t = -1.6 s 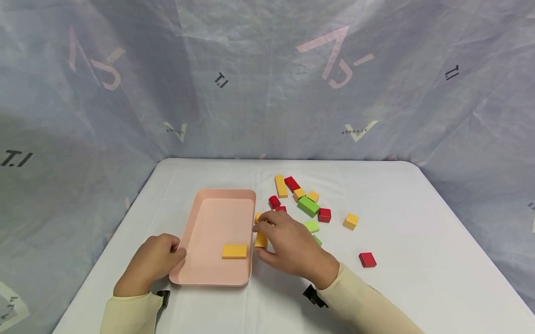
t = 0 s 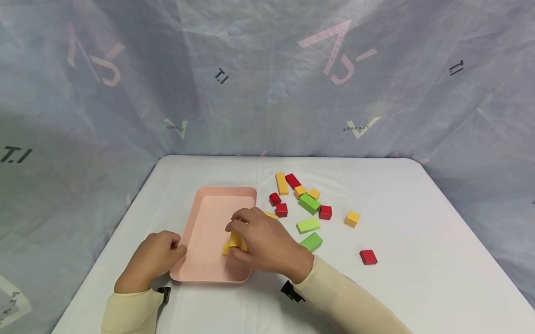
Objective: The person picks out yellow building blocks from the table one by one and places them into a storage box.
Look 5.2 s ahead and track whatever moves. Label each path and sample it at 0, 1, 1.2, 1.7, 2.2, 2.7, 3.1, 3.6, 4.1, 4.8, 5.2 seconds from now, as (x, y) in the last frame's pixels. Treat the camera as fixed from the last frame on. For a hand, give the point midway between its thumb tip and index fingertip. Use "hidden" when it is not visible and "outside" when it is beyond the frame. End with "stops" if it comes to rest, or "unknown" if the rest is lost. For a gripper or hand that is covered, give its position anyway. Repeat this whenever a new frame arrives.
yellow cylinder block: (235, 240) (230, 247) (230, 250) (242, 264) stops
right hand: (231, 242) (230, 247) (230, 247) (232, 244) (237, 240) (244, 233) (251, 225) (257, 221) (265, 216) stops

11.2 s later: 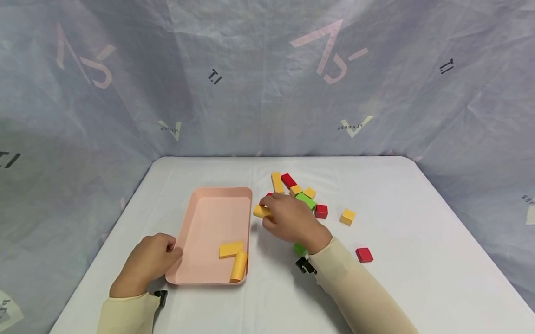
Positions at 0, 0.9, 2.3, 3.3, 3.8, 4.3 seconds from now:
yellow cylinder block: (263, 212) (257, 215) (238, 230) (228, 242) (227, 247) (227, 249)
right hand: (263, 214) (258, 216) (240, 231) (231, 245) (231, 249) (231, 251)

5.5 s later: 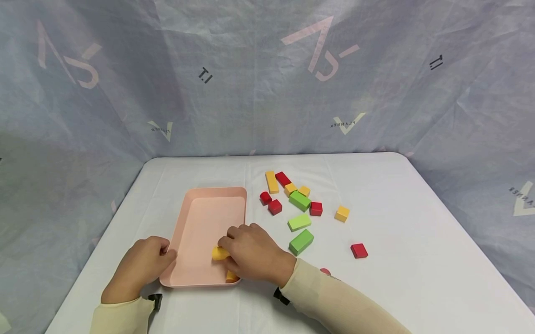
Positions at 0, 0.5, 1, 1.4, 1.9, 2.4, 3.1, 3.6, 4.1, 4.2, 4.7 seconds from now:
yellow cylinder block: (222, 253) (219, 261) (216, 268) stops
right hand: (225, 255) (228, 250) (229, 246) (233, 238) (240, 228) (250, 216) (271, 200) (286, 191) (300, 185) (303, 184) (315, 184)

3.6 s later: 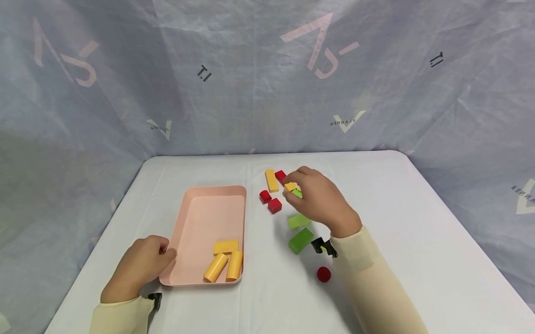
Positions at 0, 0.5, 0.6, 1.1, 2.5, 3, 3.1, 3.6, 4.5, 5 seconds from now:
right hand: (286, 190) (299, 184) (302, 183) (314, 183) (318, 182) (309, 186) (309, 186) (307, 188) (308, 195) (310, 193)

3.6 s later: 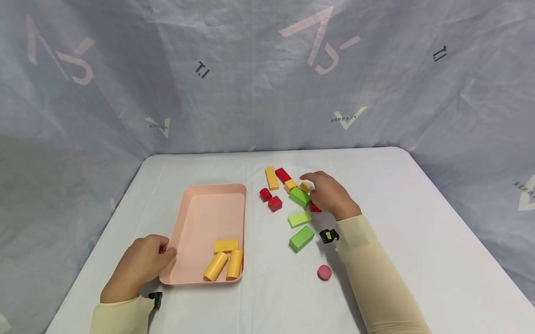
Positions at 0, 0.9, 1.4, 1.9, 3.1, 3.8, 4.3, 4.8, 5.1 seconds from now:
small yellow cube block: (305, 186) (307, 189) (311, 190) hidden (317, 184) (313, 183) (307, 183) (298, 188) (291, 193)
right hand: (308, 186) (308, 193) (310, 191) (311, 192) (311, 187) (307, 184) (301, 185) (292, 191) (286, 194)

